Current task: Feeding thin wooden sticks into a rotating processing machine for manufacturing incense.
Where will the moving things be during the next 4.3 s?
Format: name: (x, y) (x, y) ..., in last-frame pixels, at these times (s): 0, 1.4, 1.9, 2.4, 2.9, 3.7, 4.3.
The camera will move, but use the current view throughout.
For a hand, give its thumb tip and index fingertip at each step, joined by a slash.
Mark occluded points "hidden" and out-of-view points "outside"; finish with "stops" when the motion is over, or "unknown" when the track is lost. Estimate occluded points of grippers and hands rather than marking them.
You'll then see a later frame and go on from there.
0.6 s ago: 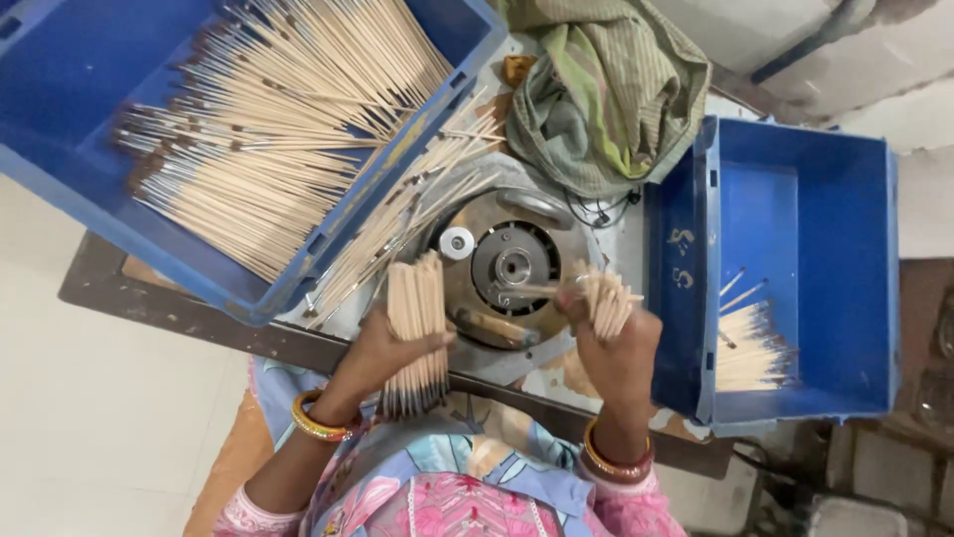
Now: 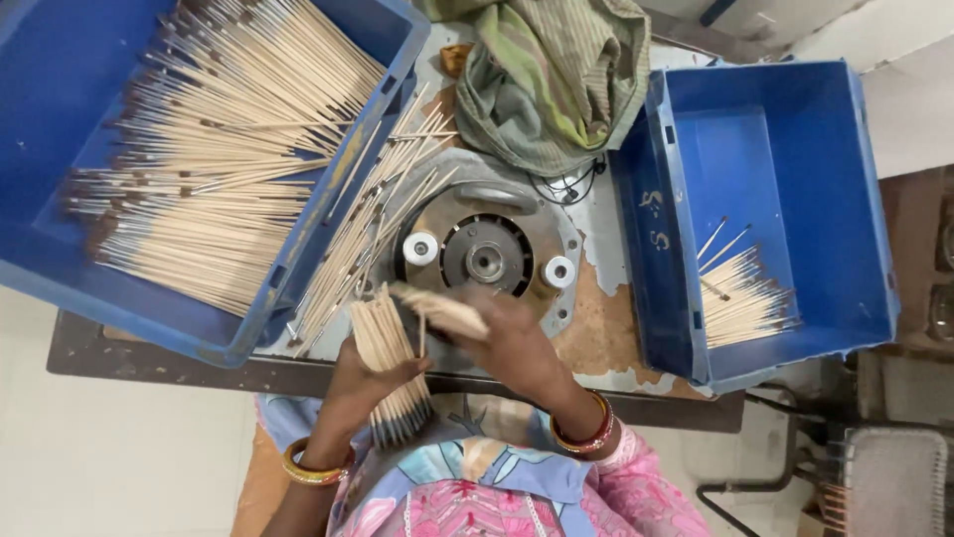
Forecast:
thick bundle of dark-tipped wooden sticks: (389, 364) (384, 373) (384, 337) (395, 366) (385, 372) (390, 358) (402, 357)
slim bundle of wooden sticks: (455, 316) (480, 262) (530, 257) (506, 286) (490, 271) (489, 271) (443, 352)
left hand: (421, 366)/(414, 345) (406, 366)/(400, 346) (418, 343)/(412, 332) (422, 365)/(414, 345) (402, 341)/(403, 330) (416, 345)/(409, 332) (432, 371)/(426, 345)
right hand: (471, 325)/(466, 302) (498, 273)/(495, 249) (515, 285)/(516, 269) (469, 301)/(469, 275) (512, 272)/(510, 252) (514, 279)/(513, 253) (471, 351)/(467, 325)

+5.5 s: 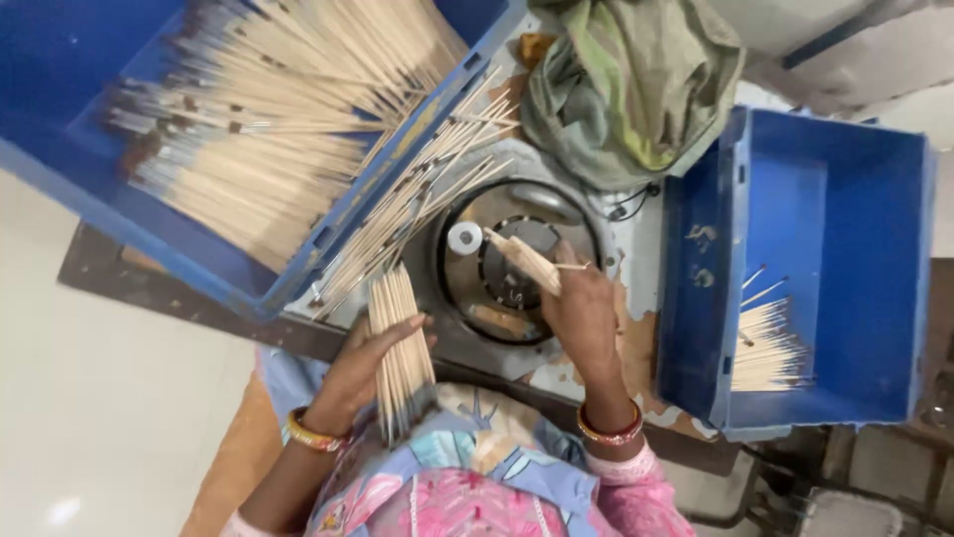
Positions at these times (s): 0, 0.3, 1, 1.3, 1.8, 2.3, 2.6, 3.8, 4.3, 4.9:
thick bundle of dark-tipped wooden sticks: (400, 351) (413, 339) (416, 349) (436, 332) (414, 341) (445, 330) (420, 306) (415, 334) (429, 336) (409, 335)
slim bundle of wooden sticks: (531, 264) (553, 266) (535, 258) (498, 335) (528, 256) (524, 317) (635, 312) (559, 270) (521, 323) (528, 256)
left hand: (418, 320)/(421, 309) (442, 338)/(438, 319) (434, 335)/(431, 314) (464, 353)/(464, 325) (435, 334)/(431, 315) (477, 367)/(480, 338) (454, 317)/(448, 313) (447, 327)/(439, 304) (463, 353)/(463, 333) (438, 336)/(431, 317)
right hand: (547, 272)/(552, 246) (524, 278)/(533, 258) (544, 268)/(550, 245) (508, 338)/(515, 313) (542, 271)/(549, 243) (516, 335)/(523, 302) (559, 314)/(568, 292) (563, 277)/(573, 254) (511, 332)/(513, 309) (547, 281)/(554, 238)

